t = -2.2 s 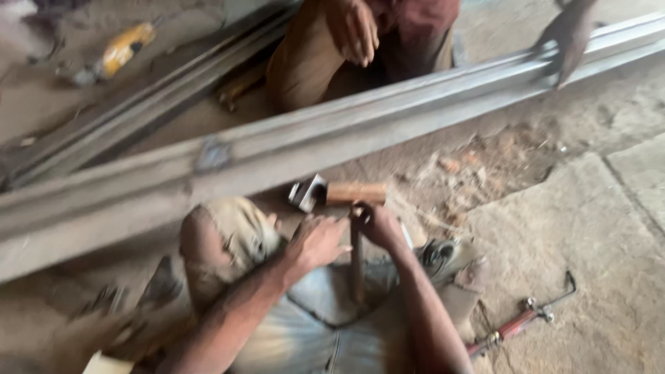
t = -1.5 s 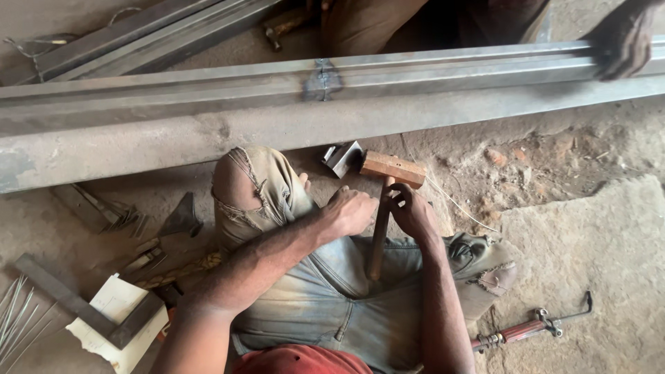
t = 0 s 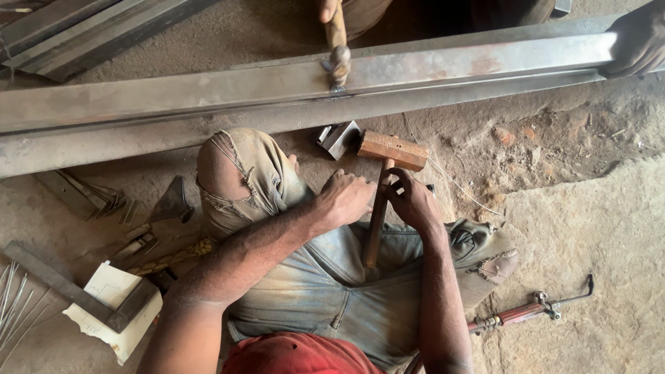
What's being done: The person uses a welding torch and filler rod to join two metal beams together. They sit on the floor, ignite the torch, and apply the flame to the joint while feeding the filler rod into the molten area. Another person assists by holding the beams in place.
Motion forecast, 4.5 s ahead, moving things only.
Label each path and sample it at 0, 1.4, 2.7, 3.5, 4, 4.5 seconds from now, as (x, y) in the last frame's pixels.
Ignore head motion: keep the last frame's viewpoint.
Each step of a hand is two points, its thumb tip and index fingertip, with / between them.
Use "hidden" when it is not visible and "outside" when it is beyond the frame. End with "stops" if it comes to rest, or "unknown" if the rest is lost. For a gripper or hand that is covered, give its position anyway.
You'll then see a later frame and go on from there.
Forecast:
left hand: (371, 212)/(363, 193) (365, 219)/(359, 202) (357, 218)/(352, 203) (361, 221)/(355, 205) (360, 211)/(362, 193) (341, 189)/(343, 171)
right hand: (384, 187)/(390, 170) (390, 166)/(396, 180) (379, 173)/(382, 170) (374, 183)/(376, 176) (383, 184)/(382, 172) (537, 282)/(535, 276)

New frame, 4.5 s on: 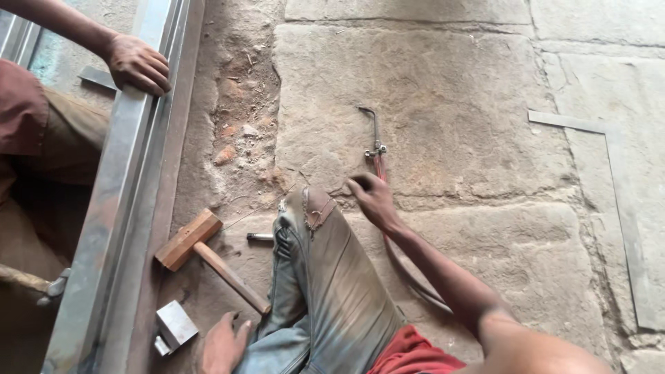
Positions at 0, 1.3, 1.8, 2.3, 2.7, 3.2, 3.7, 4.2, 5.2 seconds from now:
red-handled gas welding torch: (378, 161) (390, 162) (390, 159) (389, 163) (385, 170) (391, 172) (370, 171) (396, 158) (311, 180)
silver and orange spark lighter: (261, 238) (261, 238) (261, 238) (261, 238) (291, 230) (323, 223) (265, 229) (240, 221) (239, 228)
left hand: (248, 322)/(234, 313) (271, 182)/(270, 186) unknown
right hand: (351, 185)/(351, 182) (390, 195)/(398, 194) (388, 194)/(397, 193) (388, 196)/(399, 193) (379, 196)/(393, 190) (385, 180)/(398, 174) (393, 173)/(403, 164) (406, 191)/(387, 172) (314, 193)/(305, 181)

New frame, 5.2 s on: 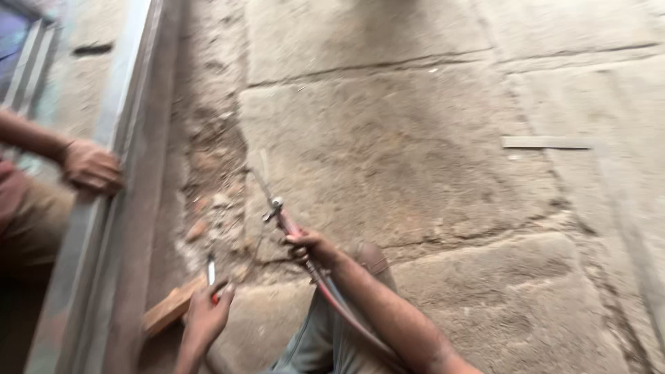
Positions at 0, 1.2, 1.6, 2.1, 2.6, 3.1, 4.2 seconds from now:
red-handled gas welding torch: (288, 223) (292, 239) (286, 246) (286, 239) (286, 254) (287, 256) (288, 248)
silver and orange spark lighter: (212, 278) (205, 226) (217, 216) (214, 195) (197, 244) (206, 271) (222, 273)
left hand: (233, 285)/(225, 278) (268, 240)/(260, 223) (273, 241)/(268, 232) (271, 238)/(269, 231) (271, 247)/(270, 237) (271, 256)/(265, 240) (270, 250)/(266, 241)
right hand: (291, 236)/(281, 223) (295, 248)/(289, 232) (290, 250)/(282, 237) (286, 245)/(278, 236) (292, 252)/(280, 238) stops

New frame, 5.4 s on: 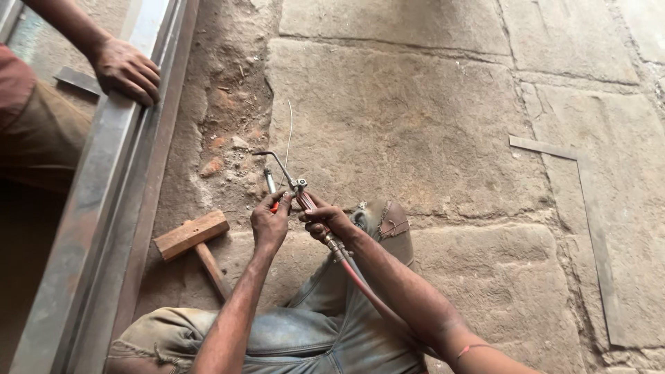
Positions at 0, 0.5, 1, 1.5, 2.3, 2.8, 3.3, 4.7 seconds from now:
red-handled gas welding torch: (306, 203) (307, 192) (314, 188) (314, 212) (318, 224) (333, 199) (326, 203) (322, 209)
silver and orange spark lighter: (271, 189) (269, 174) (258, 173) (255, 169) (263, 180) (260, 202) stops
left hand: (288, 191)/(282, 185) (289, 188)/(284, 183) (283, 185)/(275, 180) (243, 174)/(265, 169) (261, 175)/(270, 174) (318, 200)/(310, 179) (312, 194)/(315, 189) (320, 199)/(318, 182)
right hand: (308, 208)/(297, 185) (308, 205)/(299, 186) (319, 197)/(311, 183) (305, 222)/(312, 189) (315, 236)/(319, 205) (347, 210)/(326, 195) (337, 211)/(324, 190) (331, 219)/(319, 197)

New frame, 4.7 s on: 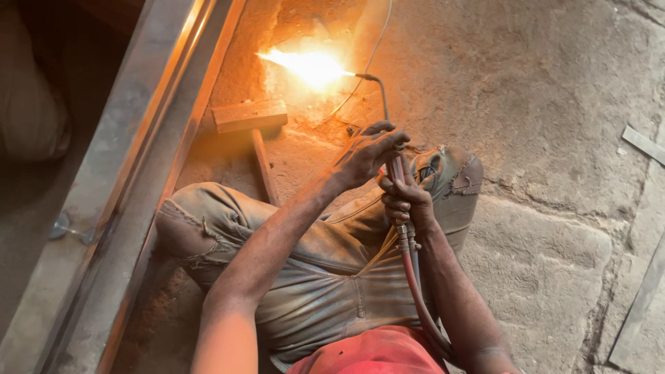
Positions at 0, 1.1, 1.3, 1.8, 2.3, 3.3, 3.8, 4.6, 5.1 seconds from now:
red-handled gas welding torch: (394, 166) (394, 167) (393, 168) (393, 169) (393, 168) (393, 166) (391, 170) (384, 169) (409, 164)
silver and orange spark lighter: (353, 139) (353, 139) (353, 139) (353, 139) (353, 139) (354, 148) (338, 105) (339, 107) (346, 132)
left hand: (398, 155)/(405, 137) (396, 156)/(405, 138) (395, 157)/(403, 139) (395, 155)/(403, 140) (394, 156)/(404, 142) (373, 170)/(371, 153) (341, 102)/(344, 101) (341, 97)/(345, 102) (415, 153)/(423, 123)
right hand: (400, 182)/(395, 151) (391, 182)/(395, 149) (390, 183)/(395, 150) (389, 184)/(394, 151) (390, 184)/(394, 152) (386, 177)/(401, 145) (382, 180)/(396, 148) (382, 184)/(389, 151) (419, 174)/(412, 146)

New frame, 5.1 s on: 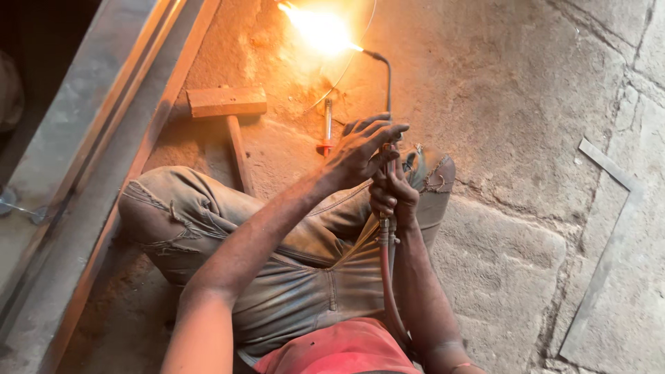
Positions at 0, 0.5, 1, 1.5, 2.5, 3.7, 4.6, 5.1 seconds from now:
left hand: (394, 154)/(402, 124) (394, 151)/(398, 139) (394, 151)/(397, 141) (394, 150)/(397, 141) (391, 154)/(396, 141) (390, 163)/(395, 126) (374, 146)/(376, 144) (374, 144)/(374, 140)
right hand: (396, 175)/(391, 147) (392, 179)/(384, 151) stops

